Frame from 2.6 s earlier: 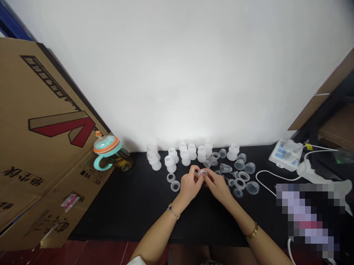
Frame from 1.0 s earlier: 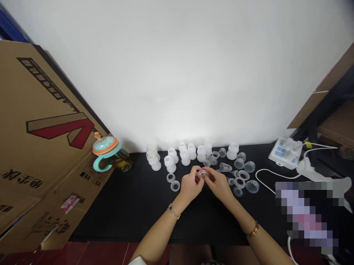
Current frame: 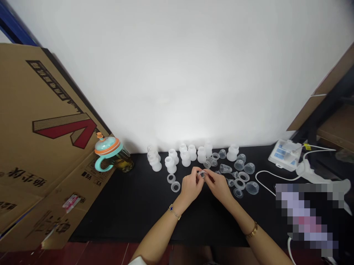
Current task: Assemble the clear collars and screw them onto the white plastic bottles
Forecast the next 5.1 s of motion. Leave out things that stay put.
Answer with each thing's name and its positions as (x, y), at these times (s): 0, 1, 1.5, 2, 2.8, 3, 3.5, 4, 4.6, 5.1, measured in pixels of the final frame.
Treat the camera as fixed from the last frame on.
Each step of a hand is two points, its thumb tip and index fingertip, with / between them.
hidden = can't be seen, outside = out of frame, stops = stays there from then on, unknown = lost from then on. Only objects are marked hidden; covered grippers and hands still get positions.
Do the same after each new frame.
left hand: (200, 175)/(202, 173) (202, 176)/(203, 173) (200, 175)/(199, 174) (197, 173)/(197, 174) (196, 172)/(197, 171) (199, 173)/(199, 173) (202, 175)/(201, 176) (202, 175)/(201, 177) (202, 178)/(204, 168) (207, 179)/(203, 170)
right hand: (204, 174)/(200, 175) (205, 175)/(201, 172) (204, 177)/(203, 175) (202, 180)/(200, 174) (200, 177)/(200, 173) (206, 169)/(204, 167) (204, 171)/(204, 174) (204, 171)/(205, 175) (208, 168)/(208, 173) (208, 169)/(208, 174)

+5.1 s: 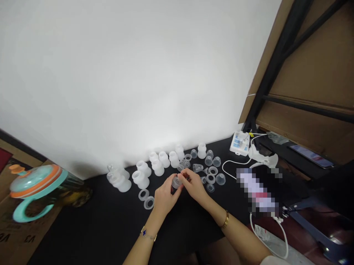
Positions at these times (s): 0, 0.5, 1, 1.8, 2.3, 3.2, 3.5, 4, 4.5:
clear collar with nipple: (176, 182) (175, 181) (176, 182) (186, 171) (187, 174) stops
white plastic bottle: (141, 180) (141, 180) (141, 180) (141, 180) (140, 179) (144, 179) (141, 177) (160, 180) (175, 185)
left hand: (180, 184)/(176, 175) (180, 184)/(174, 171) (180, 185)/(173, 170) (161, 174)/(157, 166) (145, 171)/(131, 165) (143, 173)/(136, 172) (141, 171)/(133, 170) (161, 175)/(155, 169) (180, 184)/(178, 175)
right hand: (179, 174)/(180, 179) (177, 177)/(174, 177) (178, 176)/(176, 177) (189, 163)/(187, 164) (186, 166)/(185, 165) (188, 164)/(186, 165) stops

